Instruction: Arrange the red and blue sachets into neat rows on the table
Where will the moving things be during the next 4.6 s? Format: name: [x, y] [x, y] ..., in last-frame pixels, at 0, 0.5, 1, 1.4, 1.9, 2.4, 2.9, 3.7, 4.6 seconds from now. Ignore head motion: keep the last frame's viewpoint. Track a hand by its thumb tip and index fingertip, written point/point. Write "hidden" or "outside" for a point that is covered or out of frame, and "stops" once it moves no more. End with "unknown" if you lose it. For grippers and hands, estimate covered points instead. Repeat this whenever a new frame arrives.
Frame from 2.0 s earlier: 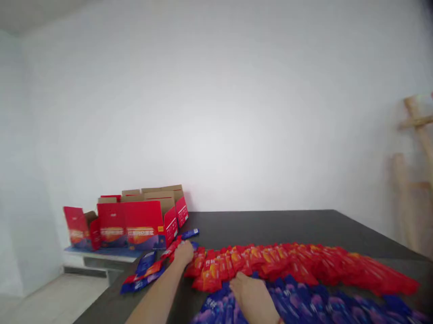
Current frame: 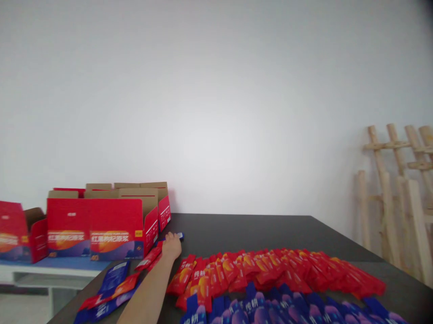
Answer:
blue sachet: [179, 237] [194, 239] outside outside outside outside outside outside hidden
left hand: [177, 244]/[177, 236] [190, 240]/[191, 240] [193, 303]/[186, 321] outside [162, 311]/[172, 287] [171, 275]/[179, 262] outside outside/[190, 323] [177, 267]/[177, 255]

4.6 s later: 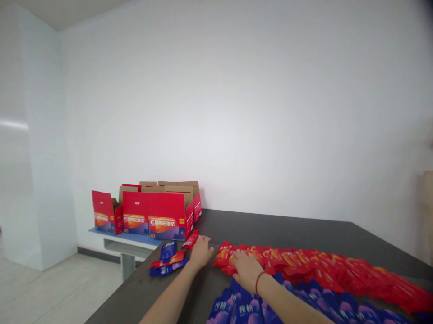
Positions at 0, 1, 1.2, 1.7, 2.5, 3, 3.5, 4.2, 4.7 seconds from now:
red sachet: hidden [210, 249] [209, 250] [214, 259] [213, 266] [222, 257] [223, 282] [217, 268] [224, 263]
red sachet: [191, 239] [206, 245] [206, 247] [206, 256] [204, 249] [197, 263] [200, 262] stops
left hand: [211, 250]/[211, 241] [201, 257]/[205, 251] [200, 259]/[206, 251] [206, 257]/[209, 255] [198, 250]/[201, 250] [213, 244]/[219, 247] [225, 251]/[228, 255] [221, 243]/[220, 247] [224, 260]/[227, 254]
right hand: [234, 276]/[230, 264] [230, 287]/[222, 267] [230, 270]/[221, 253] [222, 254]/[219, 253] [224, 258]/[223, 263] [225, 263]/[220, 267] [228, 283]/[226, 291] outside outside/[234, 309]

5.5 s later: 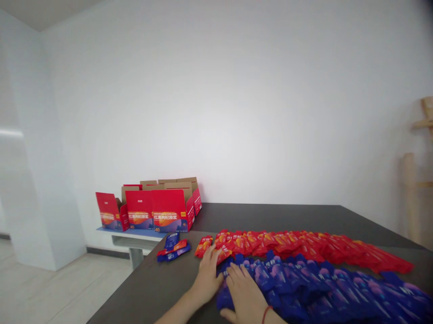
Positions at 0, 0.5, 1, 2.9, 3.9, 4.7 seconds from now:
red sachet: [204, 246] [211, 239] [203, 246] hidden hidden hidden
red sachet: [177, 247] [177, 247] [164, 253] [237, 239] hidden hidden
blue sachet: [172, 240] [172, 240] [173, 235] [186, 252] hidden [231, 285]
left hand: [219, 277]/[222, 251] [209, 250]/[212, 237] [194, 235]/[186, 232] [214, 251]/[212, 248] unknown
right hand: [218, 313]/[223, 277] [217, 318]/[216, 288] [217, 315]/[220, 291] [245, 229]/[244, 236] [226, 280]/[221, 279] [227, 269]/[224, 278]

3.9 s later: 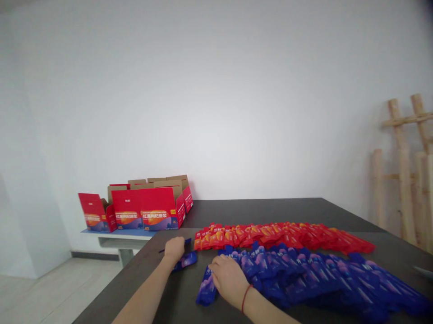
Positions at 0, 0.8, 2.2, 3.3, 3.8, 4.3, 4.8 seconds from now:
blue sachet: [185, 261] [185, 261] [187, 261] [207, 280] [209, 274] [206, 267] hidden
right hand: [214, 274]/[209, 273] [214, 263]/[211, 272] [206, 299]/[208, 274] [216, 277]/[203, 273] [220, 272]/[210, 266] [256, 260]/[252, 250] [247, 273]/[246, 257]

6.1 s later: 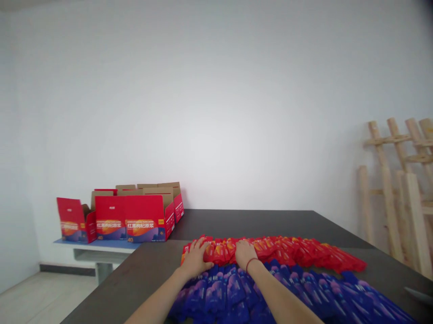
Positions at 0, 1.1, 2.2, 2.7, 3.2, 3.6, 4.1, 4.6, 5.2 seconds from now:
right hand: [240, 250]/[236, 248] [232, 278]/[227, 268] [249, 323]/[254, 290] [254, 274]/[249, 272] [233, 271]/[233, 272] [255, 277]/[251, 270] [290, 279]/[290, 268] [285, 309]/[271, 288] outside/[273, 304]

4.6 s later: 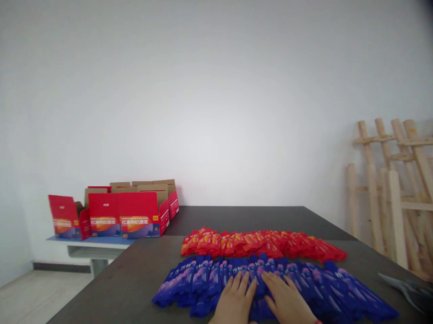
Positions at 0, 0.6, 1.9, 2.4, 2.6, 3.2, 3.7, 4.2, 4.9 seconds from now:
left hand: outside/[257, 282] [256, 321]/[260, 283] unknown
right hand: [271, 298]/[259, 279] [279, 317]/[260, 294] [332, 282]/[320, 276] [338, 277]/[327, 273] [339, 282]/[332, 284] [326, 269]/[319, 262] [350, 274]/[345, 273] [337, 281]/[329, 270] [270, 268]/[266, 258]

